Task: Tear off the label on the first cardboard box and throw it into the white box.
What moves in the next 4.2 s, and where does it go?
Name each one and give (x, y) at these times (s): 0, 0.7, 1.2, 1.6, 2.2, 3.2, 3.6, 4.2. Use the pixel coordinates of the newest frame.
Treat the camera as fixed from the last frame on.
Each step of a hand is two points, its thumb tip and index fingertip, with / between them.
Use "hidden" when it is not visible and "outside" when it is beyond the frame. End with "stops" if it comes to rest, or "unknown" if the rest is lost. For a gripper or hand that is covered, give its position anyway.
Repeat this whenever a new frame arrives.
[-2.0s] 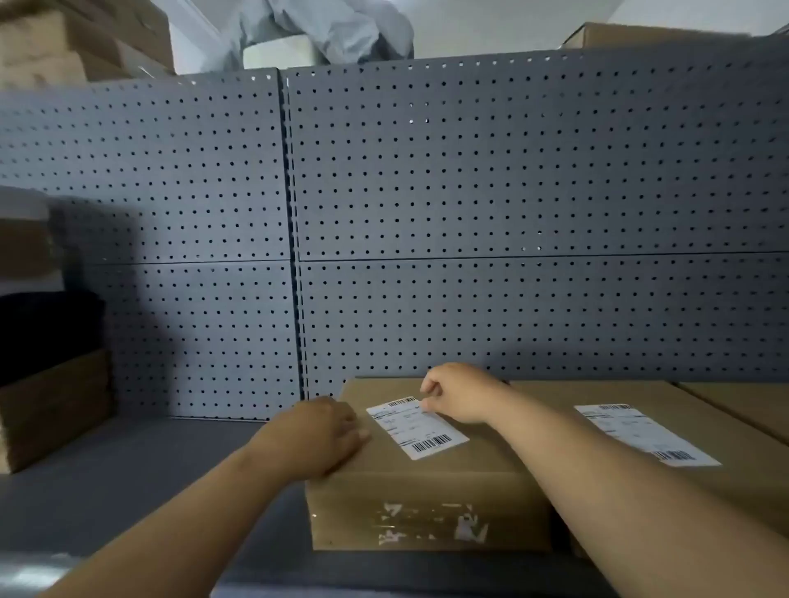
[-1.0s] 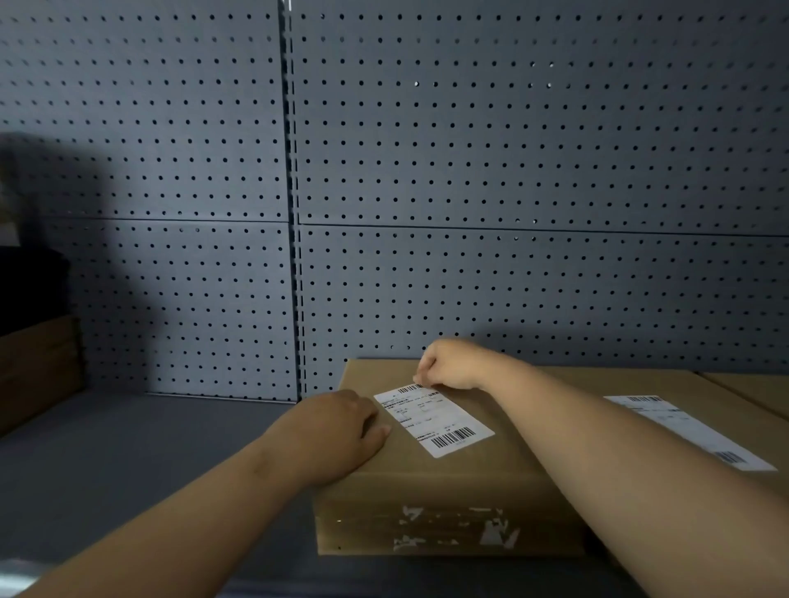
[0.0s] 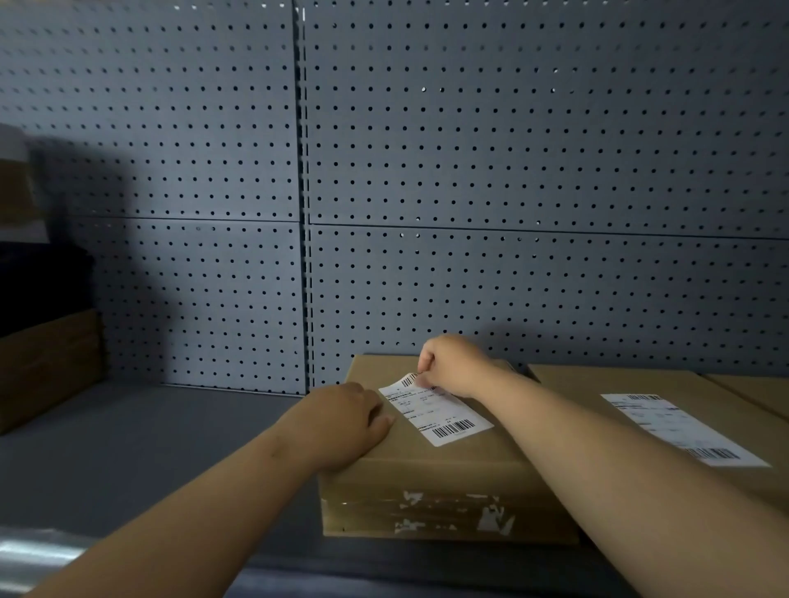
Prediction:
white shipping label: (435, 411) (433, 404) (431, 407) (436, 414) (453, 355) (349, 325) (357, 350) (368, 384)
left hand: (394, 407)/(380, 402) (396, 408)/(382, 400) (395, 406)/(378, 403) (395, 408)/(379, 403) (398, 401)/(377, 389) (366, 311)/(361, 340) (349, 352)/(368, 342) (373, 377)/(358, 373)
right hand: (415, 378)/(423, 380) (415, 366)/(421, 367) (406, 348)/(406, 305) (374, 379)/(379, 383) (430, 290)/(433, 301) (453, 309)/(446, 300) (432, 413)/(432, 418) (409, 382)/(413, 386)

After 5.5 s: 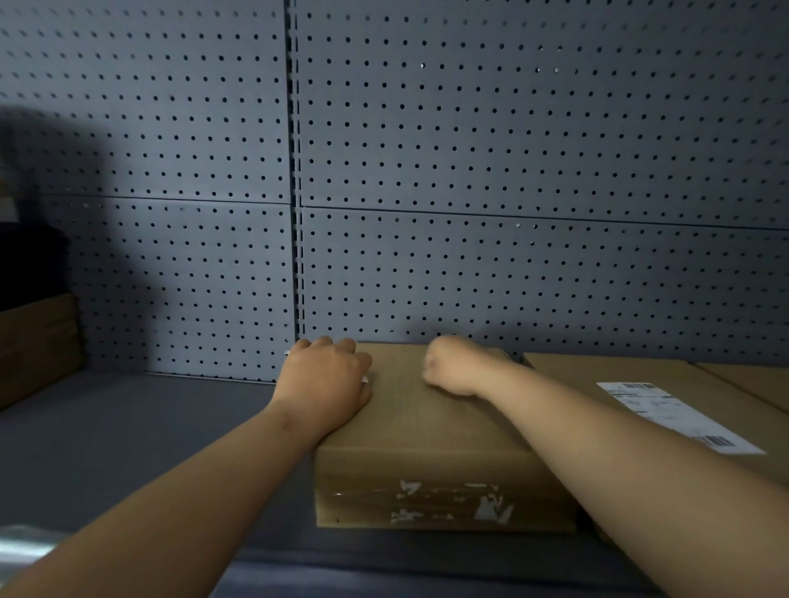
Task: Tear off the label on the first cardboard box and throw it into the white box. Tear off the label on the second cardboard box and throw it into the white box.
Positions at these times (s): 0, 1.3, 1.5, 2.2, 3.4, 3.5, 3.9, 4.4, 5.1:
white shipping label: (365, 380) (369, 377) (367, 376) (470, 333) outside outside outside outside hidden
left hand: (362, 370)/(351, 370) (365, 372)/(352, 362) (364, 370)/(351, 362) (470, 321)/(473, 302) outside outside outside outside outside
right hand: (425, 377)/(438, 390) (419, 420)/(422, 434) (414, 403)/(419, 418) (563, 338)/(560, 346) outside outside outside outside outside

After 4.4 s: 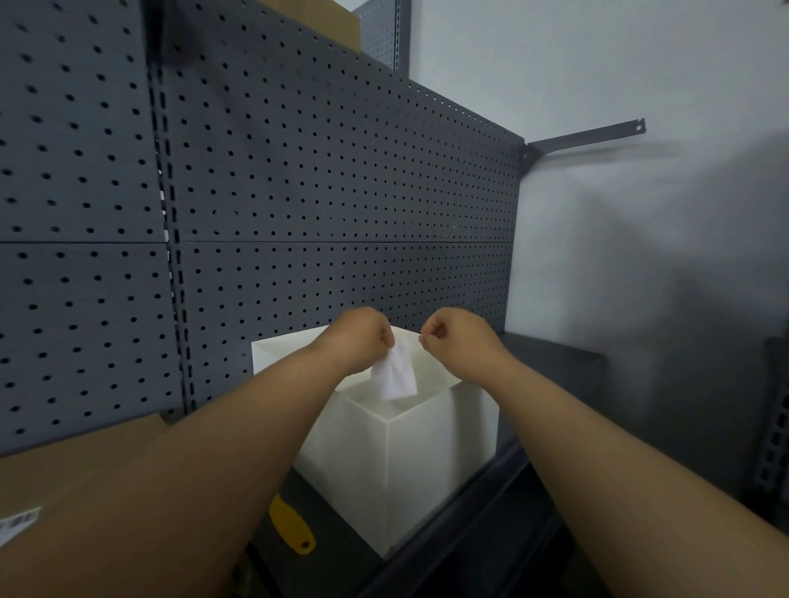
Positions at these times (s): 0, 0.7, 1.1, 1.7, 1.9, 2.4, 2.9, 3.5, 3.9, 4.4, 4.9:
left hand: (378, 341)/(389, 342) (303, 329)/(273, 352) outside unknown
right hand: (424, 333)/(422, 339) (373, 320)/(362, 329) (66, 392)/(89, 411) unknown

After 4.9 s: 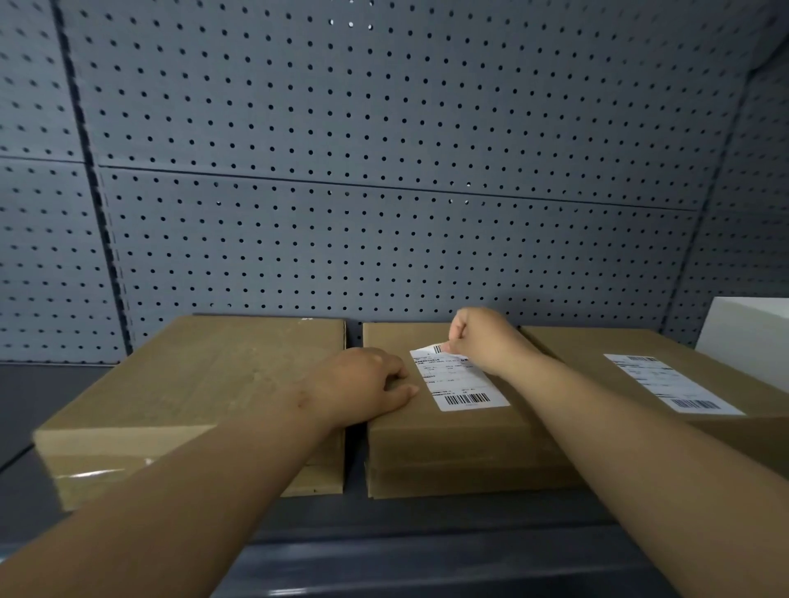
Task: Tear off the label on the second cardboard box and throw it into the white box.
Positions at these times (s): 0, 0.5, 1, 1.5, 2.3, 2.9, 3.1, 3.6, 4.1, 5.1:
white shipping label: (457, 377) (458, 373) (451, 387) (457, 375) (533, 322) (424, 318) (419, 325) (393, 356) (402, 388) (403, 388)
left hand: (415, 384)/(407, 371) (415, 383)/(407, 371) (414, 383)/(407, 371) (415, 383)/(406, 372) (415, 383)/(409, 368) (430, 315)/(415, 291) (399, 304)/(418, 307) (395, 341)/(381, 346) (403, 373)/(386, 381) (404, 372)/(389, 380)
right hand: (441, 345)/(456, 346) (435, 338)/(446, 297) (400, 346)/(402, 351) (427, 316)/(425, 305) (536, 290)/(533, 298) (424, 277)/(423, 303) (426, 284)/(434, 314) (437, 404)/(432, 399) (452, 389)/(459, 409) (565, 303)/(563, 321)

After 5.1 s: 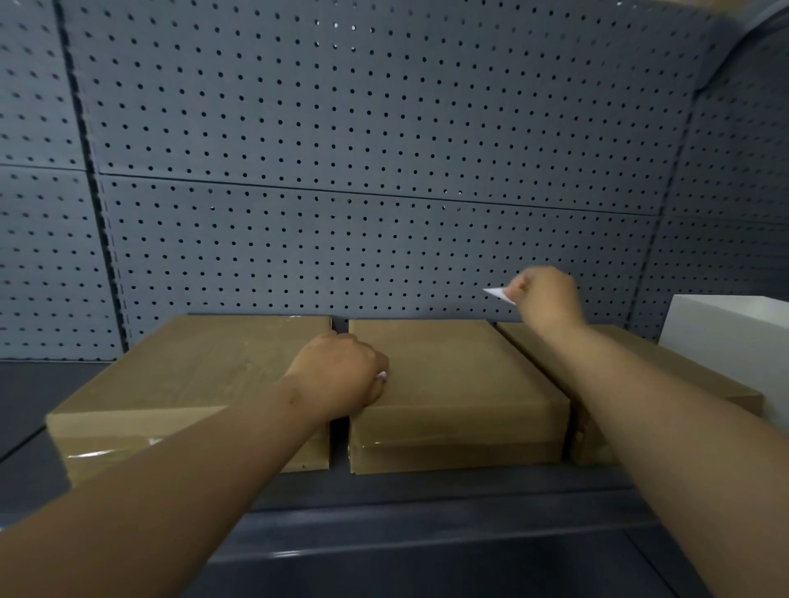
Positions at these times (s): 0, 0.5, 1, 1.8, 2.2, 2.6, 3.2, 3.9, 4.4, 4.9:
white shipping label: (382, 375) (417, 329) (383, 316) (377, 339) (375, 343) (374, 362) (370, 364) (371, 365) (373, 365) (377, 361)
left hand: (383, 361)/(371, 369) (430, 348)/(397, 322) (373, 306)/(390, 281) (378, 336)/(364, 315) (375, 330)/(363, 329) (380, 354)/(364, 351) (376, 353)/(367, 346) (373, 354)/(365, 351) (377, 352)/(360, 350) (383, 351)/(377, 325)
right hand: (529, 298)/(527, 314) (411, 326)/(421, 319) (431, 346)/(439, 340) (440, 353)/(442, 361) (410, 360)/(408, 364) (394, 376)/(390, 379) (411, 339)/(414, 352) (391, 386)/(389, 392) (471, 372)/(467, 386) (526, 348)/(514, 365)

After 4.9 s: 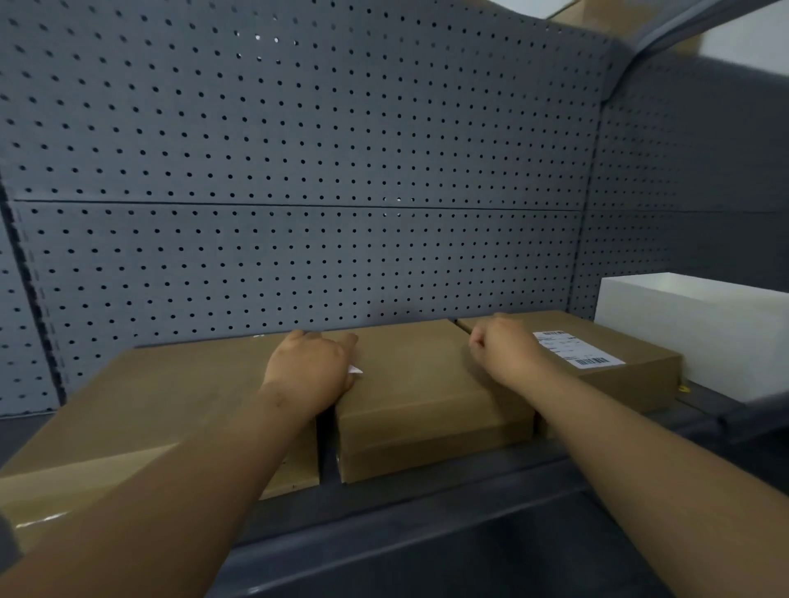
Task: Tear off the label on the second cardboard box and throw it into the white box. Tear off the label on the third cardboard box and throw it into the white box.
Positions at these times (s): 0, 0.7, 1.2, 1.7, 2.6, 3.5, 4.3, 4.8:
white shipping label: (355, 370) (551, 293) (702, 257) (711, 292) (721, 309) hidden hidden hidden
left hand: (359, 359)/(350, 335) (557, 294)/(546, 285) (705, 256)/(693, 270) (728, 264)/(724, 285) (732, 295)/(717, 297) (688, 267)/(676, 276) (530, 329)/(512, 332) (528, 344)/(510, 346)
right hand: (491, 340)/(484, 357) (622, 298)/(615, 307) (753, 263)/(742, 272) (752, 276)/(768, 283) (759, 280)/(782, 289) (740, 258)/(746, 274) (563, 324)/(573, 339) (571, 323)/(564, 329)

